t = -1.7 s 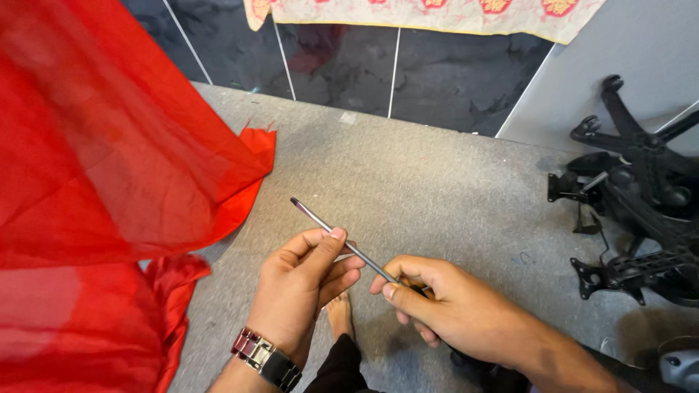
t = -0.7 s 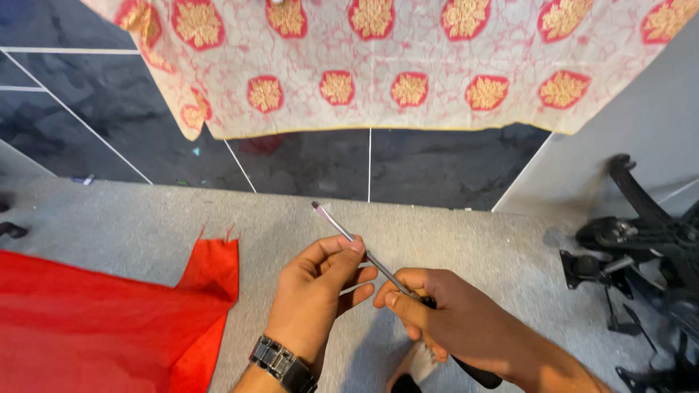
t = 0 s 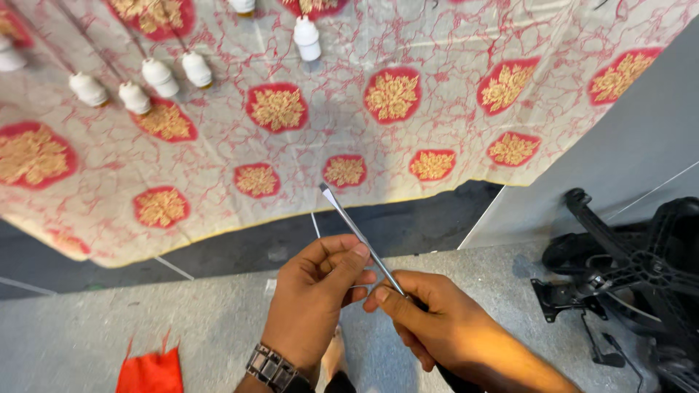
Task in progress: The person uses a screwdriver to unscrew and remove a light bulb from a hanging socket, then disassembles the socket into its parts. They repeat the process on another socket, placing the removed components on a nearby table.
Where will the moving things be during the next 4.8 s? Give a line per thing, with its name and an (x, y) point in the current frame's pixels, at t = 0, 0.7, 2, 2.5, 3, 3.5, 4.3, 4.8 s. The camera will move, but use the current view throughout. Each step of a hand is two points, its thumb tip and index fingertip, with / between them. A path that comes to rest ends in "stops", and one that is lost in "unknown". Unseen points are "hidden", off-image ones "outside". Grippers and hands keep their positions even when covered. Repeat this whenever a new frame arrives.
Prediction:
flathead screwdriver with black handle: (398, 287) (389, 122) outside outside outside (406, 13) outside (396, 22)
white plastic socket cap: (305, 29) (305, 29) outside outside outside outside outside outside
small white socket insert disc: hidden hidden hidden hidden hidden (362, 5) outside (352, 10)
left hand: (357, 255)/(361, 251) (341, 65)/(343, 66) outside outside outside outside outside outside
right hand: (381, 297)/(369, 313) (366, 116)/(355, 146) outside outside outside/(346, 14) (378, 6)/(367, 21) outside (357, 3)/(347, 20)

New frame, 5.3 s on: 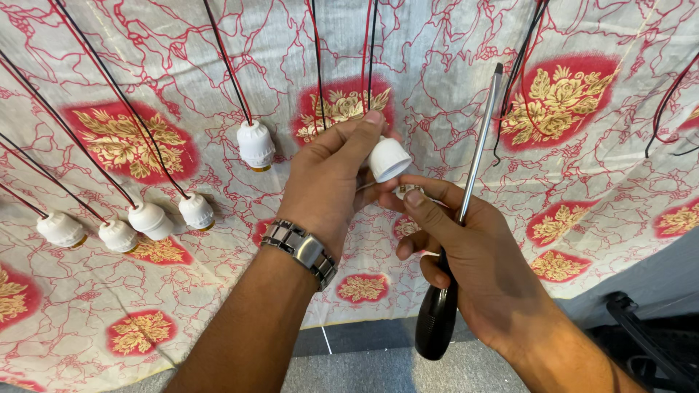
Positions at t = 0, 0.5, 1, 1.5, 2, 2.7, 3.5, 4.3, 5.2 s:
flathead screwdriver with black handle: (464, 210) (474, 239) (478, 241) (457, 227) (457, 246) (543, 321) outside hidden hidden
white plastic socket cap: (389, 159) (396, 203) (406, 197) (405, 190) (407, 210) (476, 280) outside hidden hidden
small white socket insert disc: (407, 192) (421, 219) (429, 221) hidden hidden hidden hidden hidden hidden
red and black wire pair: (368, 60) (390, 93) (402, 91) (394, 92) (395, 92) (422, 85) hidden hidden hidden
left hand: (369, 117)/(384, 134) (388, 177)/(396, 178) (401, 175)/(404, 164) (395, 165)/(394, 159) (395, 167)/(388, 162) (475, 272)/(474, 265) outside unknown
right hand: (417, 197)/(399, 191) (429, 224)/(417, 221) (433, 221)/(417, 217) (423, 191)/(411, 214) (420, 217)/(412, 232) (499, 297)/(469, 307) outside unknown

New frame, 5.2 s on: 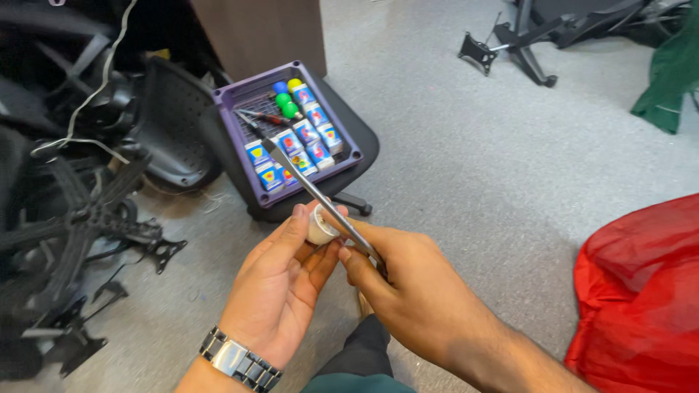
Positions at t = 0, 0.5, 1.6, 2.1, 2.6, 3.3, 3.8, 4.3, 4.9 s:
flathead screwdriver with black handle: (366, 249) (476, 106) outside outside outside outside outside outside outside
white plastic socket cap: (323, 224) outside outside outside outside outside outside outside outside
left hand: (294, 211)/(327, 207) (442, 79)/(451, 88) outside outside outside outside outside outside outside
right hand: (347, 263)/(323, 223) (461, 102)/(450, 89) outside outside outside outside outside outside outside

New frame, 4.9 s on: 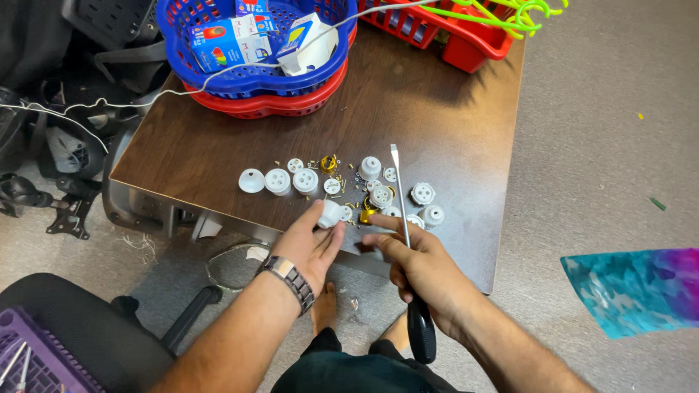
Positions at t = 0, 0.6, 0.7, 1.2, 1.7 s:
flathead screwdriver with black handle: (408, 249) (442, 251) (446, 253) (449, 256) (406, 274)
white plastic socket cap: (329, 214) (406, 242) (410, 240) (421, 234) (421, 234)
left hand: (317, 203)/(330, 211) (394, 223)/(398, 234) (390, 225)/(398, 234) (384, 235)/(389, 232) (368, 249)/(373, 235)
right hand: (380, 240)/(370, 220) (406, 240)/(406, 233) (412, 239)/(413, 234) (425, 245)/(426, 230) (373, 276)/(373, 275)

